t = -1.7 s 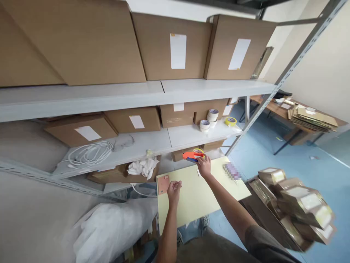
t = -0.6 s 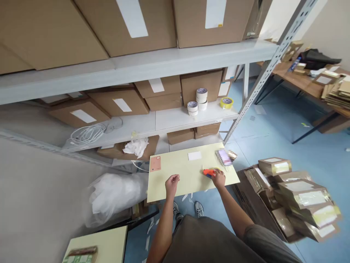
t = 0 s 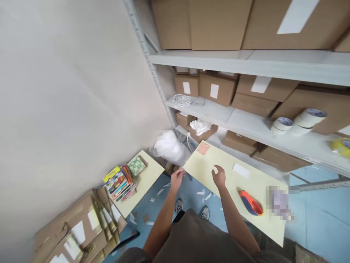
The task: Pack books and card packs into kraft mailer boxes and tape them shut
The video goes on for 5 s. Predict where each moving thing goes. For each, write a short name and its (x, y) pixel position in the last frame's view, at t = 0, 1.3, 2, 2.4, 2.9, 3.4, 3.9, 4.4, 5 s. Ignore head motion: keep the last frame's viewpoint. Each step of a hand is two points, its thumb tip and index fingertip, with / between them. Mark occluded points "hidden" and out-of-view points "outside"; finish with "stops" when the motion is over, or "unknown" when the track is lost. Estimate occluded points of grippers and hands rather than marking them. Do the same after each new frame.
kraft mailer box with white labels: (65, 252) (65, 252) (65, 252) (65, 252) outside outside outside outside hidden
left hand: (184, 171)/(184, 170) (88, 222)/(96, 225) outside outside outside outside (97, 213)/(100, 205) (140, 177)/(141, 171) (152, 150)/(152, 148)
right hand: (214, 170)/(213, 166) (121, 194)/(118, 189) (80, 234)/(75, 230) (72, 257)/(68, 250) (79, 262)/(78, 251) (88, 251)/(85, 239) (125, 204)/(126, 191) (160, 173)/(162, 164) (162, 153)/(164, 147)

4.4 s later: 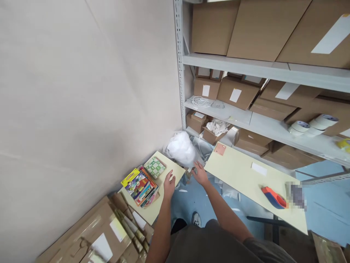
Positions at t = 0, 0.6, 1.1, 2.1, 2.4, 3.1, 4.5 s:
orange and blue tape dispenser: (275, 198) (275, 198) (275, 198) (275, 198) (275, 198) (275, 198) (281, 188)
white foam wrap sheet: hidden hidden (174, 139) (180, 137) (200, 145) (231, 161) (237, 166)
left hand: (174, 175)/(173, 170) (173, 149)/(172, 147) (174, 145)/(175, 143) (181, 140)/(179, 142) (190, 143)/(194, 146) (211, 155)/(207, 152) (223, 174)/(224, 169)
right hand: (193, 171)/(193, 162) (185, 152)/(185, 146) (182, 151)/(181, 146) (185, 137)/(184, 139) (214, 139)/(204, 143) (252, 172)/(251, 171) (266, 185)/(270, 184)

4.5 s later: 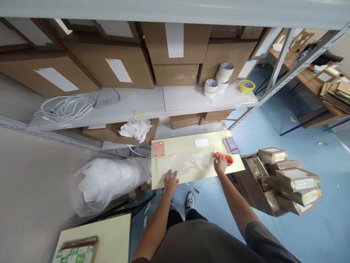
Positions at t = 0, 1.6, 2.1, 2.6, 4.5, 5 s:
pink card pack: (158, 149) (160, 161) (166, 168) (168, 166) (191, 164) (188, 162)
white foam wrap sheet: (185, 164) (175, 166) (175, 166) (176, 165) (195, 158) (192, 160)
left hand: (178, 179)/(176, 171) (152, 167)/(154, 163) (161, 174)/(160, 171) (165, 172)/(166, 171) (193, 168)/(192, 165) (188, 166)/(186, 166)
right hand: (214, 160)/(216, 155) (161, 163)/(165, 159) (168, 175)/(169, 169) unknown

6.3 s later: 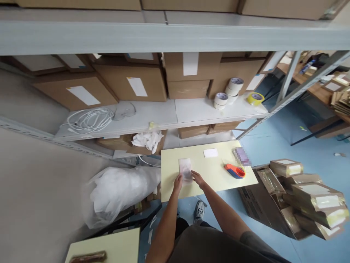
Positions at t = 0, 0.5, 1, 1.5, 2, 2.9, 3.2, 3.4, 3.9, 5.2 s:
pink card pack: (185, 169) (166, 164) hidden hidden hidden hidden hidden hidden hidden hidden
white foam wrap sheet: (185, 169) (168, 163) (172, 164) stops
right hand: (190, 172)/(189, 170) (167, 167)/(169, 162) (163, 178)/(162, 169) (152, 222)/(146, 212) outside outside outside outside outside outside

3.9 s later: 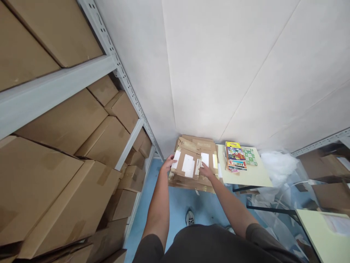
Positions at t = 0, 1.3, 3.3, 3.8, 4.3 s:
kraft mailer box with white labels: (186, 163) outside outside outside outside
left hand: (179, 160)/(176, 156) (336, 176)/(322, 161) outside unknown
right hand: (197, 168)/(199, 160) outside outside outside outside

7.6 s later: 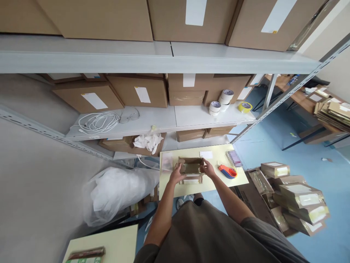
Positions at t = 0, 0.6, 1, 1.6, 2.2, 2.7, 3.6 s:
orange and blue tape dispenser: (227, 172) (227, 172) (227, 172) (227, 172) (227, 170) (224, 170) (217, 162)
kraft mailer box with white labels: (191, 169) (192, 166) (192, 168) (192, 168) (195, 168) (197, 170) (199, 168)
left hand: (186, 175)/(181, 162) (188, 173)/(181, 156) (184, 166)/(178, 159) (186, 169)/(183, 161) (191, 173)/(184, 163) (193, 176)/(185, 166) (195, 173)/(188, 164)
right hand: (200, 165)/(200, 159) (201, 164)/(200, 160) (200, 167)/(202, 162) (200, 169)/(199, 163) (221, 170)/(222, 162) (225, 177)/(223, 172) (220, 168)/(220, 164)

